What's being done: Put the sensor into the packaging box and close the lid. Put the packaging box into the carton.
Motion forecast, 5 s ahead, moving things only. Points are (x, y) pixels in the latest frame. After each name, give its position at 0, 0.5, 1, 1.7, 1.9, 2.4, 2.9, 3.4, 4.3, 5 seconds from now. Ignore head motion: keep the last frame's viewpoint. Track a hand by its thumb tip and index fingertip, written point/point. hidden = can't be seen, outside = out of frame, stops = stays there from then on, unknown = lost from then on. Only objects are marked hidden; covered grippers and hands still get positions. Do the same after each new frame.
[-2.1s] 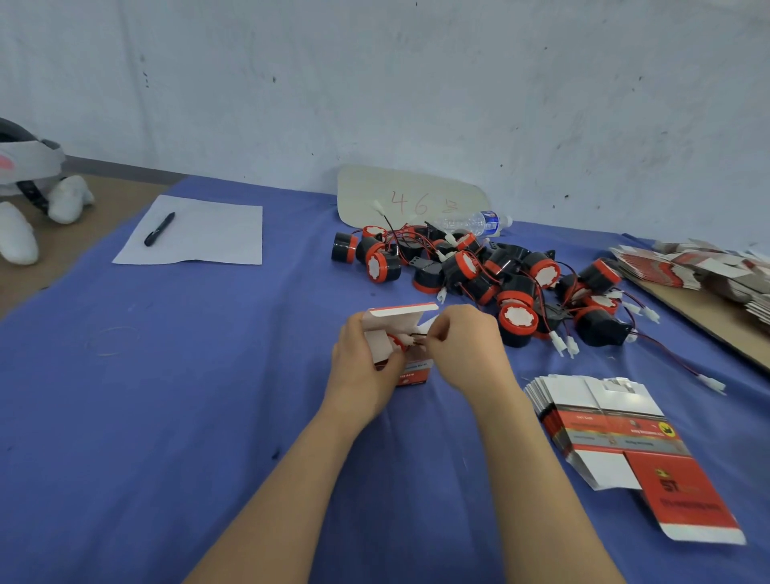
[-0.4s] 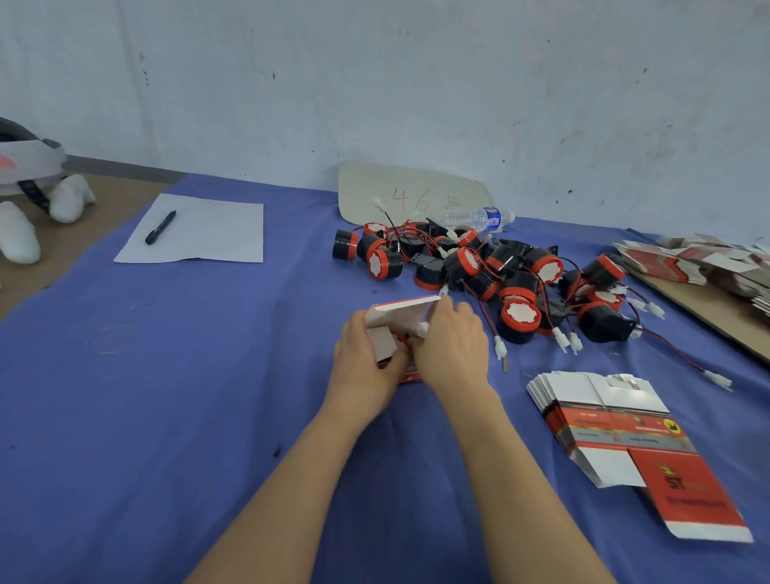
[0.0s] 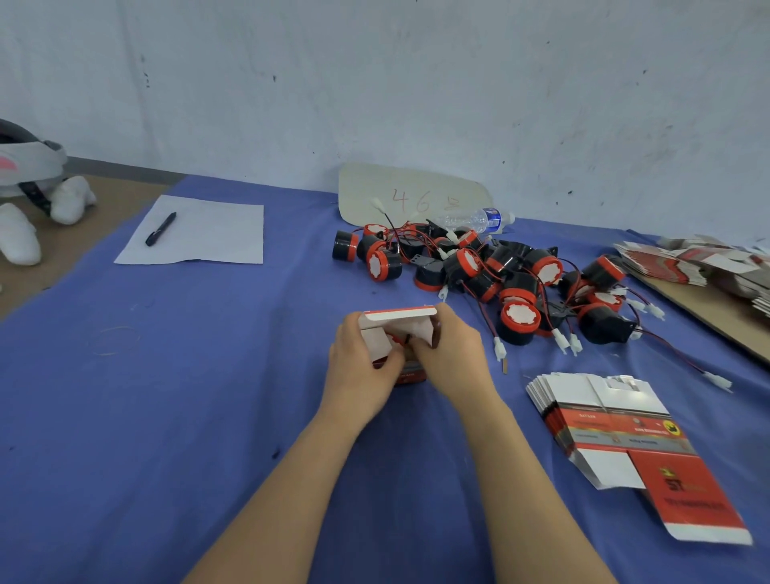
red and white packaging box: (398, 344) (401, 346) (407, 350) (397, 359) (398, 362) (400, 355) (395, 352) (383, 350) hidden hidden
left hand: (395, 344)/(377, 317) (390, 316)/(372, 296) (382, 333)/(393, 331) (367, 334)/(361, 308) (397, 324)/(404, 326) (392, 352)/(406, 320) (378, 334)/(385, 320) (385, 340)/(333, 304) unknown
right hand: (418, 337)/(421, 325) (422, 339)/(421, 326) (419, 340)/(422, 334) (406, 338)/(408, 330) (414, 339)/(414, 303) (423, 330)/(406, 324) (411, 336)/(410, 326) (413, 333)/(410, 330) unknown

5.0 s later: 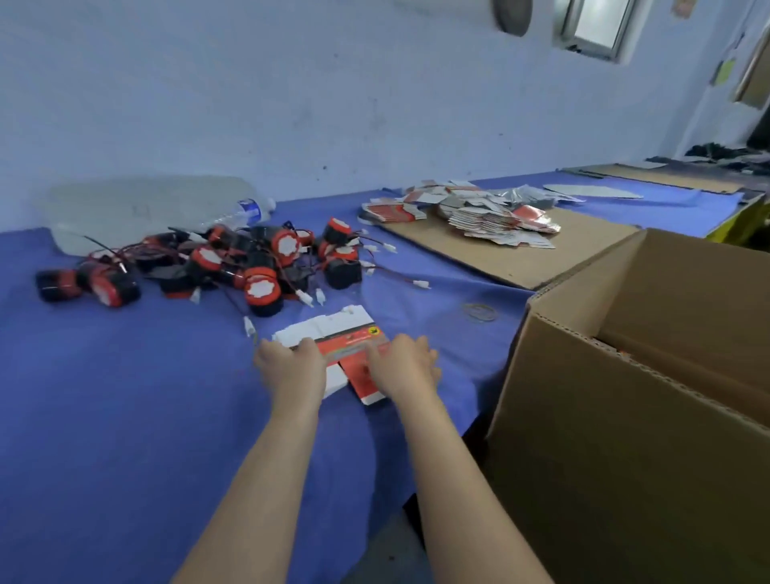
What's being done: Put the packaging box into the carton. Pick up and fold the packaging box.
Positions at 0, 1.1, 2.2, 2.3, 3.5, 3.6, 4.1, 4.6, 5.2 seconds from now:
red and white packaging box: (339, 347) (32, 329) (80, 368) (87, 366) (77, 376) (77, 377) (73, 387) (68, 388) (53, 354)
left hand: (301, 348)/(289, 340) outside outside/(3, 327) (1, 342)/(3, 325) (48, 361)/(40, 315) (51, 366)/(44, 317) outside/(33, 339) outside outside
right hand: (375, 340)/(393, 349) (68, 328)/(46, 307) (125, 340)/(120, 325) (134, 343)/(125, 323) (114, 353)/(74, 299) (109, 356)/(57, 307) (49, 355)/(58, 363) (70, 372)/(69, 348) (63, 321)/(60, 327)

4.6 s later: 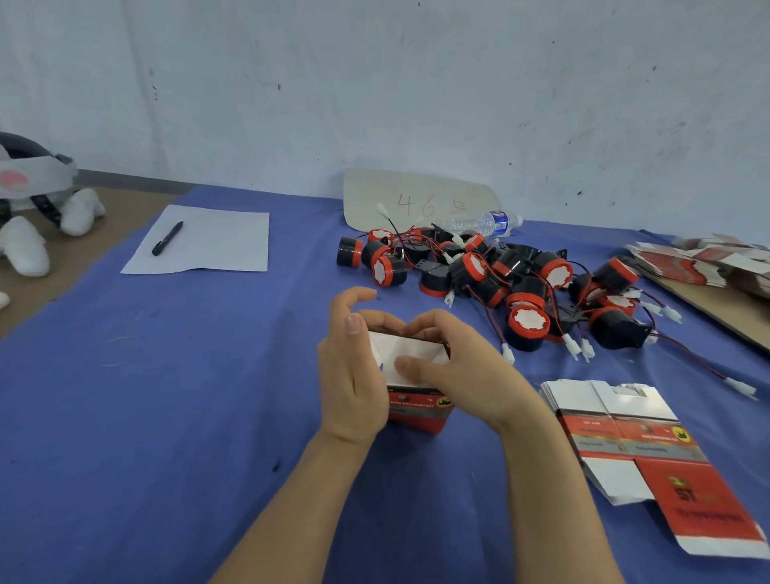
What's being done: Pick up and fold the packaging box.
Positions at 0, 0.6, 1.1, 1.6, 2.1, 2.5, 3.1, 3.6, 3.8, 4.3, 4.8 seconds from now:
red and white packaging box: (409, 379) (405, 340) (384, 329) (402, 331) (411, 346) (387, 339) (379, 345) (386, 358) (390, 363) (399, 368) (404, 366)
left hand: (358, 305)/(384, 286) (343, 288)/(356, 269) (351, 292)/(391, 294) (367, 295)/(388, 273) (375, 296)/(394, 275) (350, 305)/(357, 297) (365, 329)/(364, 326) (356, 332)/(369, 322) (362, 289)/(390, 316) (373, 312)/(396, 330) (386, 330)/(382, 315)
right hand: (395, 355)/(400, 331) (417, 309)/(411, 313) (406, 311)/(403, 355) (393, 336)/(391, 320) (404, 324)/(385, 321) (411, 358)/(403, 372) (387, 374)/(379, 387) (408, 353)/(394, 327) (417, 357)/(400, 329) (412, 335)/(406, 317) (423, 326)/(417, 340)

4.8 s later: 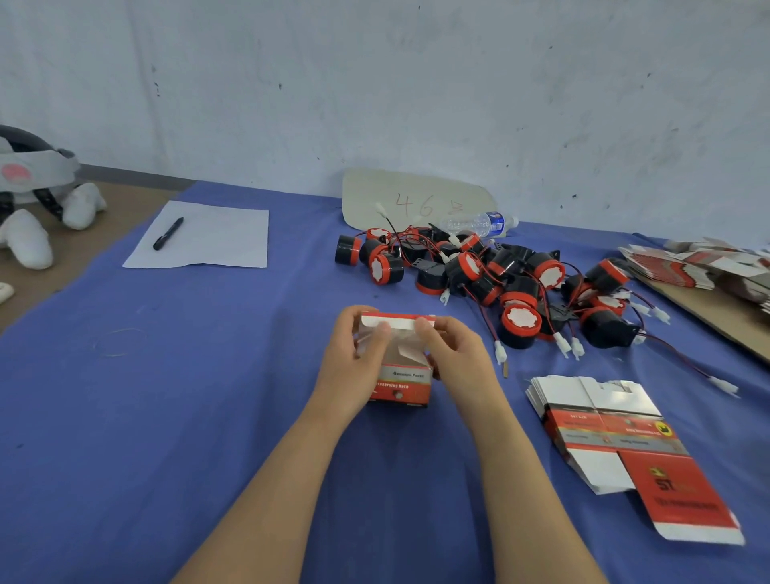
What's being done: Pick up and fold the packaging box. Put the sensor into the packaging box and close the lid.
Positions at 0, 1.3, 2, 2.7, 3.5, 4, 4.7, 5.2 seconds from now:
red and white packaging box: (398, 360) (398, 337) (408, 335) (397, 342) (367, 346) (351, 336) (379, 339) (380, 341)
black and red wired sensor: (463, 269) (463, 269) (463, 269) (463, 269) (420, 355) (466, 302) (375, 324) (378, 342)
left hand: (382, 325)/(378, 310) (366, 287)/(414, 297) (398, 333)/(383, 327) (409, 347)/(376, 332) (328, 327)/(284, 309) (310, 332)/(284, 302) (342, 320)/(345, 308) (381, 332)/(357, 327)
right hand: (417, 322)/(412, 335) (439, 313)/(438, 348) (432, 319)/(438, 303) (434, 330)/(424, 334) (514, 340)/(519, 341) (443, 309)/(484, 274) (367, 336)/(380, 311) (418, 329)/(393, 324)

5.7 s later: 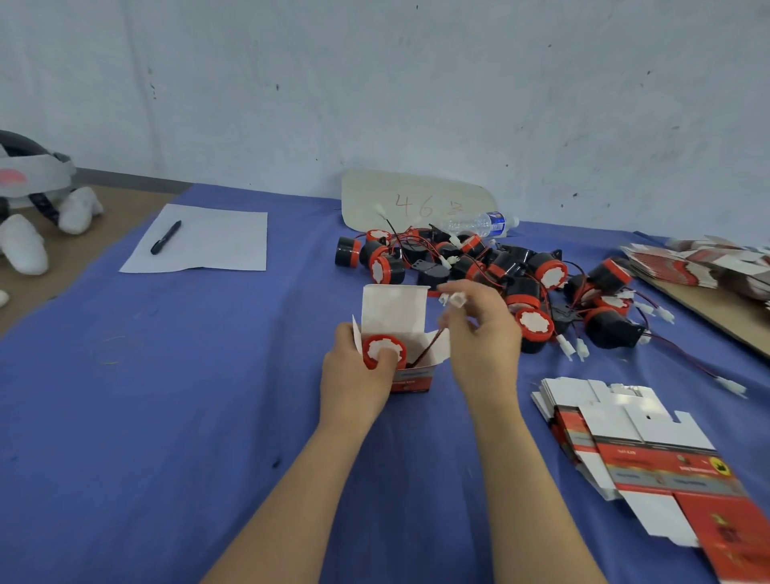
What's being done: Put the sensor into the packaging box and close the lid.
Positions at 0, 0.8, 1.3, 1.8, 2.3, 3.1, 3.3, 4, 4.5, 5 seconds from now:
right hand: (454, 302)/(440, 289) (440, 334)/(421, 331) (403, 329)/(406, 348) (403, 331)/(400, 329) (412, 336)/(406, 336) (409, 339)/(415, 342) (409, 341)/(404, 327) (417, 335)/(410, 340) (420, 345)/(404, 350) (414, 344)/(413, 343)

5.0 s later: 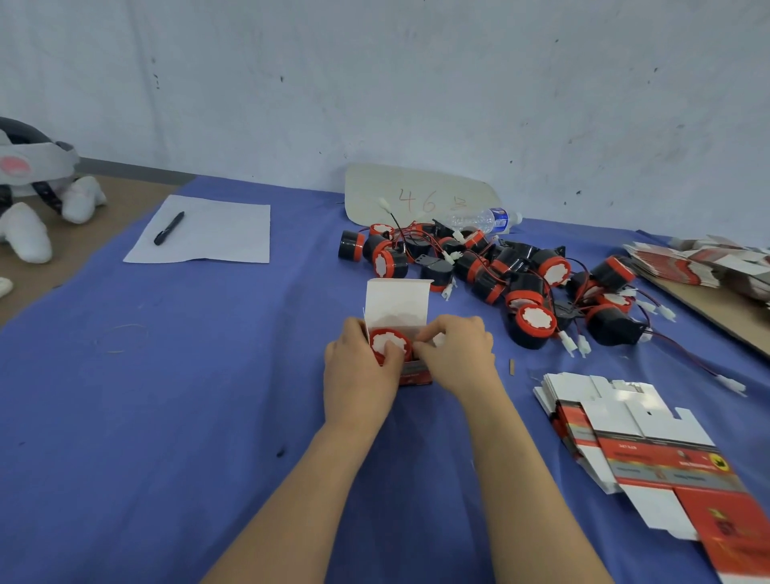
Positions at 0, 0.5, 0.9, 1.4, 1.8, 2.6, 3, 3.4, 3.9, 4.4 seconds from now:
red and white packaging box: (398, 349) (398, 344) (397, 345) (399, 348) (400, 358) (406, 352) (396, 350) (413, 325) hidden hidden
left hand: (393, 335)/(374, 335) (390, 338)/(363, 313) (390, 337)/(364, 313) (377, 334)/(384, 327) (357, 334)/(385, 334) (382, 334)/(386, 311) (386, 337)/(352, 306) (387, 319)/(375, 296) unknown
right hand: (418, 338)/(417, 337) (427, 333)/(441, 296) (416, 333)/(432, 333) (420, 340)/(408, 329) (418, 359)/(403, 325) (424, 328)/(422, 312) (421, 341)/(412, 329) (441, 317)/(438, 298) unknown

